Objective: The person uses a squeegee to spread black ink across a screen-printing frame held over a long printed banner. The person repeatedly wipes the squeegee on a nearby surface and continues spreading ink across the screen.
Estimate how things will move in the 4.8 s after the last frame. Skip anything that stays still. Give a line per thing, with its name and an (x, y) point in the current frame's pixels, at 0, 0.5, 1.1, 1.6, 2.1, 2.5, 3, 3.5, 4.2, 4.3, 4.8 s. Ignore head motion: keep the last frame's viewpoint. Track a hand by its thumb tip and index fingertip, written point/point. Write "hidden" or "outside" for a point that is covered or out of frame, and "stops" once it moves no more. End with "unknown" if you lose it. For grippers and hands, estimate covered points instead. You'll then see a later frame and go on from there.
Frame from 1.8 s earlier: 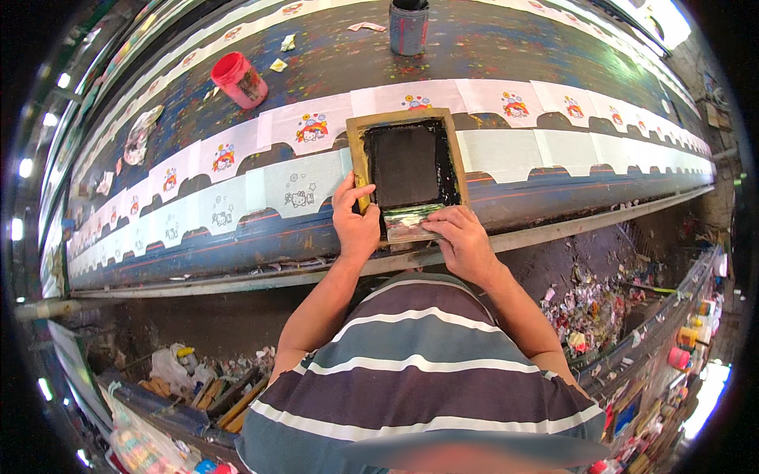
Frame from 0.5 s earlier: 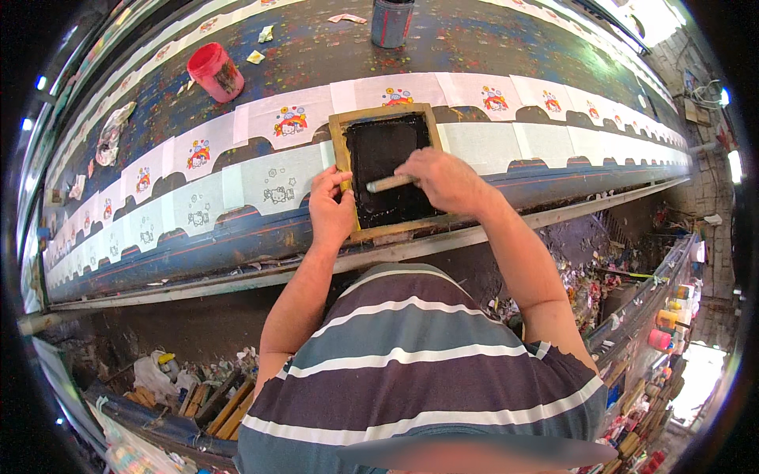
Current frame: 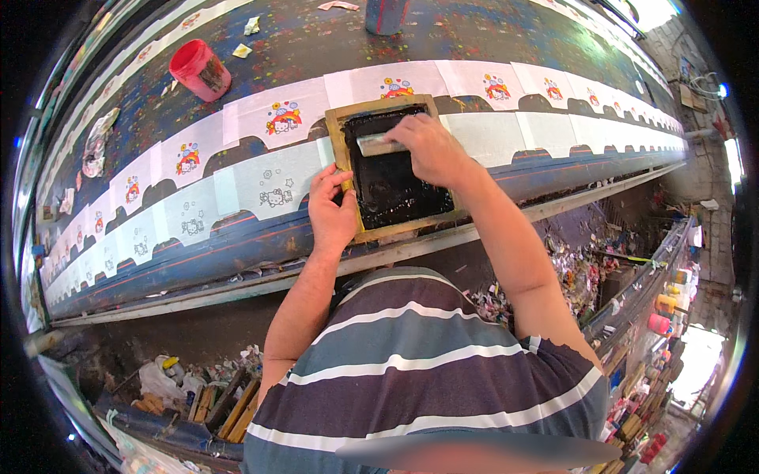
wooden screen-printing frame: (393, 167) (391, 161) (475, 146) (488, 147) (482, 150) (485, 151) (487, 146) (536, 139) (543, 142) stops
paint-stained squeegee: (389, 142) (400, 212) (486, 192) (503, 190) (490, 138) (486, 133) (499, 188) (547, 181) (564, 179) (563, 177) (542, 104)
left hand: (350, 192)/(348, 173) (351, 198)/(352, 179) (434, 180)/(441, 164) (446, 177)/(451, 162) (447, 173)/(451, 159) (451, 172)/(455, 158) (449, 176)/(453, 158) (502, 166)/(509, 153) (520, 163)/(525, 149) (518, 163)/(522, 149) (520, 157)/(521, 142)
right hand: (416, 147)/(392, 139) (423, 226)/(409, 211) (506, 206)/(505, 195) (517, 202)/(512, 190) (509, 140)/(495, 134) (504, 138)/(489, 130) (513, 201)/(504, 188) (558, 193)/(557, 182) (570, 189)/(566, 179) (572, 185)/(566, 177) (553, 112)/(544, 101)

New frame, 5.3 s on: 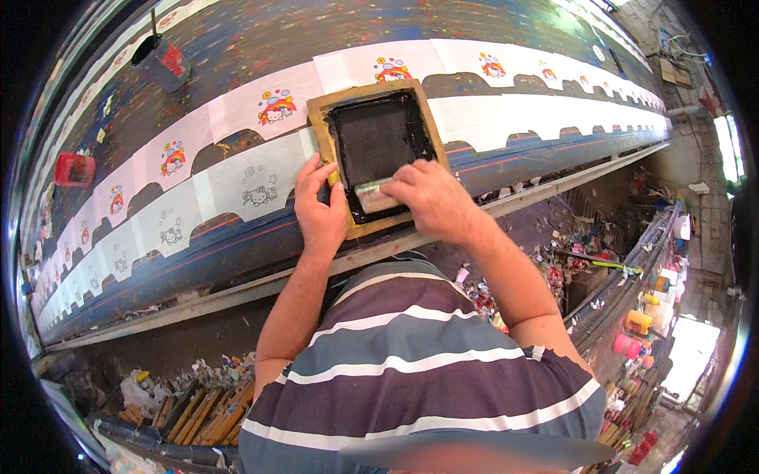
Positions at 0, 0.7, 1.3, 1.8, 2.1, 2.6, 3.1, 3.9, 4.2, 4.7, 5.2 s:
wooden screen-printing frame: (378, 155) (394, 145) (484, 130) (474, 132) (478, 134) (476, 134) (491, 125) (543, 124) (533, 124) (539, 125) (543, 125)
paint-stained squeegee: (385, 193) (405, 203) (498, 178) (497, 178) (478, 109) (485, 148) (506, 173) (557, 160) (555, 149) (536, 101) (553, 162)
left hand: (337, 184)/(332, 163) (345, 189)/(346, 166) (447, 163)/(454, 145) (446, 162)/(450, 144) (443, 158)/(446, 141) (446, 159)/(446, 140) (451, 162)/(457, 142) (511, 148)/(516, 133) (509, 142)/(512, 130) (514, 140)/(515, 124) (515, 143)/(515, 125)
right hand: (409, 203)/(391, 192) (433, 214)/(422, 201) (521, 188)/(514, 176) (514, 184)/(500, 173) (494, 111)/(479, 105) (503, 155)/(488, 145) (524, 185)/(518, 173) (566, 170)/(565, 158) (567, 151)/(558, 141) (553, 105)/(540, 97) (563, 177)/(557, 164)

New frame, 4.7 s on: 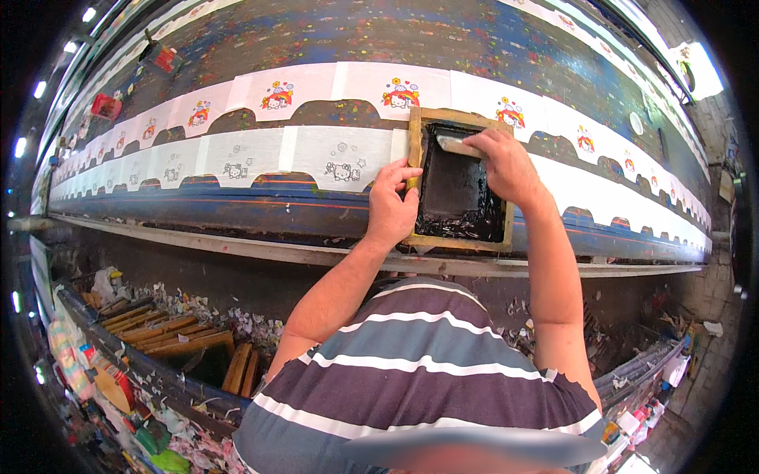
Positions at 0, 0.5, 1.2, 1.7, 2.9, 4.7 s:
wooden screen-printing frame: (460, 180) (459, 180) (528, 188) (538, 191) (541, 194) (588, 202)
paint-stained squeegee: (463, 147) (450, 231) (521, 241) (543, 241) (544, 212) (601, 224)
left hand: (413, 190)/(418, 169) (414, 194)/(418, 171) (485, 205)/(499, 190) (502, 207)/(512, 192) (503, 202)/(509, 180) (562, 213)/(567, 201)
right hand: (491, 157)/(470, 142) (463, 256)/(451, 234) (553, 251)/(559, 239) (545, 267)/(553, 249) (558, 228)/(552, 213) (610, 233)/(606, 223)

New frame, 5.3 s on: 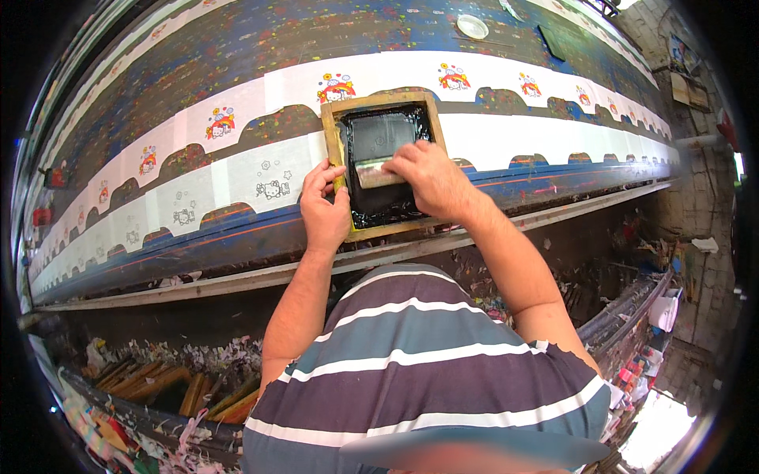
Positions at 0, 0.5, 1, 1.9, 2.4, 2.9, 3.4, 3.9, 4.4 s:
wooden screen-printing frame: (387, 164) (386, 161) (455, 150) (480, 150) (485, 151) (487, 152) (487, 149) (542, 147) (541, 148)
paint-stained squeegee: (385, 172) (390, 220) (461, 209) (496, 174) (488, 133) (496, 202) (491, 203) (545, 193) (561, 191)
left hand: (341, 188)/(342, 168) (342, 197)/(344, 175) (410, 184)/(417, 164) (438, 170)/(443, 154) (445, 169)/(449, 151) (449, 170)/(451, 149) (445, 179)/(451, 157) (511, 171)/(520, 155) (515, 170)/(521, 154)
right hand: (413, 180)/(391, 168) (411, 243)/(405, 220) (501, 209)/(505, 193) (516, 174)/(503, 164) (508, 139)/(493, 128) (510, 219)/(501, 201) (528, 202)/(529, 187) (569, 196)/(571, 183) (566, 209)/(568, 193)

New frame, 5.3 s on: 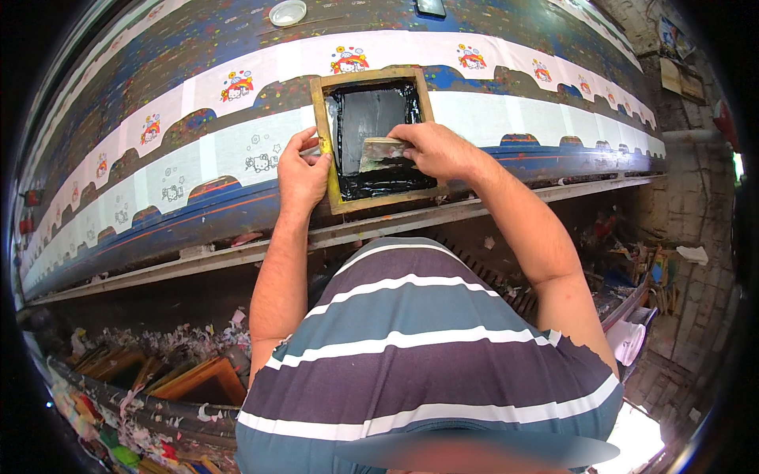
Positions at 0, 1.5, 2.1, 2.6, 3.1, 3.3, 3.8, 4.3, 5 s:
wooden screen-printing frame: (378, 137) (373, 139) (374, 133) (462, 127) (472, 130) (474, 128) (477, 129) (471, 131) (498, 124)
paint-stained squeegee: (390, 152) (373, 170) (382, 196) (471, 182) (485, 177) (488, 168) (472, 81) (481, 162) (503, 178)
left hand: (328, 156)/(315, 129) (328, 161)/(318, 138) (329, 172)/(329, 147) (423, 159)/(431, 140) (435, 155)/(439, 138) (436, 147)/(438, 133) (437, 144)/(440, 127) (433, 147)/(433, 126) (462, 153)/(470, 133)
right hand: (407, 154)/(392, 144) (396, 177)/(378, 166) (427, 188)/(433, 164) (507, 182)/(510, 166) (496, 196)/(491, 178) (509, 170)/(495, 160) (493, 89)/(477, 78) (501, 172)/(489, 159) (536, 179)/(537, 165)

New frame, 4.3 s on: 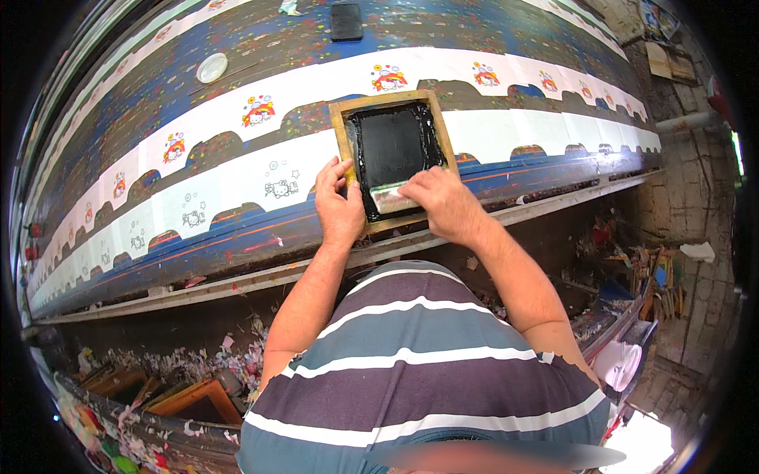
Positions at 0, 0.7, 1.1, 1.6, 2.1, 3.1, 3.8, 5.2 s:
wooden screen-printing frame: (394, 160) (421, 148) (485, 144) (482, 147) (485, 145) (486, 145) (544, 139) (544, 143)
paint-stained squeegee: (398, 196) (432, 209) (494, 193) (499, 193) (484, 115) (497, 192) (554, 182) (548, 132)
left hand: (353, 184)/(350, 162) (381, 187)/(385, 164) (449, 174)/(455, 154) (449, 172)/(452, 153) (447, 166)/(447, 147) (445, 174)/(446, 152) (521, 164)/(528, 150) (520, 162)/(521, 142)
right hand: (426, 203)/(407, 192) (477, 204)/(478, 188) (528, 197)/(530, 182) (509, 208)/(502, 192) (504, 119)/(489, 109) (511, 210)/(508, 193) (573, 187)/(575, 173) (564, 137)/(553, 129)

